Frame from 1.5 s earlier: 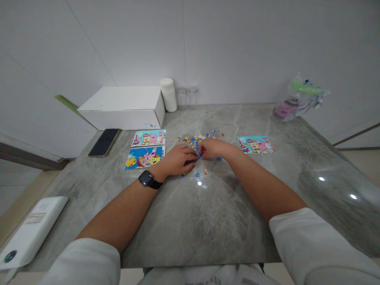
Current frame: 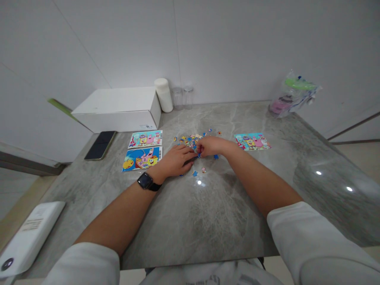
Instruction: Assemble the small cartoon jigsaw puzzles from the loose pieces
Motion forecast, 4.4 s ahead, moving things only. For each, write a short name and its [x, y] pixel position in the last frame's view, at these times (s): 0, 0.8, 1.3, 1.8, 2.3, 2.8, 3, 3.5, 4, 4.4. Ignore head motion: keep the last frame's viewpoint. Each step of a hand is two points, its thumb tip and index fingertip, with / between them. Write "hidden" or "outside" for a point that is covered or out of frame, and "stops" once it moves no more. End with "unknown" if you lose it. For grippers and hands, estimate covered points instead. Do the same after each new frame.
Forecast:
left hand: [192, 162]/[198, 157] [183, 150]/[184, 151] [189, 159]/[189, 157] [189, 159]/[188, 157] [179, 143]/[181, 139] [186, 150]/[188, 139] [190, 155]/[192, 143] [188, 151]/[189, 142] stops
right hand: [204, 156]/[199, 154] [208, 146]/[205, 146] [198, 157]/[195, 155] [198, 157]/[195, 155] [217, 120]/[215, 120] [219, 122]/[218, 121] [211, 135]/[209, 133] [212, 138]/[209, 136] [203, 139]/[201, 137] [202, 134]/[202, 133]

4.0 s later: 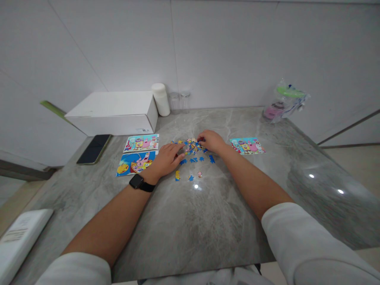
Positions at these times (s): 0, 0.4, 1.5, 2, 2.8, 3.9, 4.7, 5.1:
small blue puzzle piece: [199, 142] [197, 136] [182, 146] [182, 147] [182, 148] [184, 153] [186, 160] [186, 161]
left hand: [184, 155]/[186, 146] [183, 154]/[186, 146] [179, 148]/[179, 151] [180, 148]/[180, 152] [181, 150]/[181, 153] [184, 154]/[183, 159] [183, 163]/[183, 161] [183, 163]/[183, 161]
right hand: [200, 143]/[198, 141] [199, 138]/[198, 137] [183, 146]/[183, 145] [183, 146]/[185, 149] [183, 146]/[186, 150] [185, 151]/[186, 152] [189, 158]/[191, 160] [188, 157]/[190, 159]

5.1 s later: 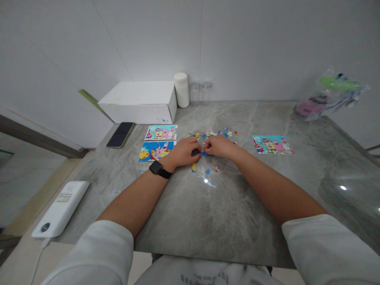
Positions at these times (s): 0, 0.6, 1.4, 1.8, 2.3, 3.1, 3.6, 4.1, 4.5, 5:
left hand: [200, 155]/[200, 153] [200, 155]/[200, 153] [203, 157]/[205, 156] [204, 157]/[205, 157] [205, 156]/[205, 157] [205, 156]/[208, 157] [198, 149]/[199, 147] [200, 157]/[199, 153] stops
right hand: [206, 151]/[207, 152] [210, 146]/[209, 146] [212, 156]/[210, 154] [212, 155]/[210, 154] [212, 155]/[210, 152] [211, 155]/[210, 153] [218, 150]/[214, 149] [215, 155]/[212, 153] stops

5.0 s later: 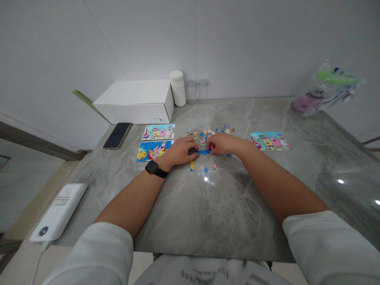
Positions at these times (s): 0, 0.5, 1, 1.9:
left hand: [198, 155]/[198, 152] [196, 149]/[195, 149] [197, 149]/[196, 150] [186, 137]/[193, 130]
right hand: [213, 152]/[208, 151] [211, 148]/[210, 148] [212, 147]/[210, 147] [231, 121]/[229, 121]

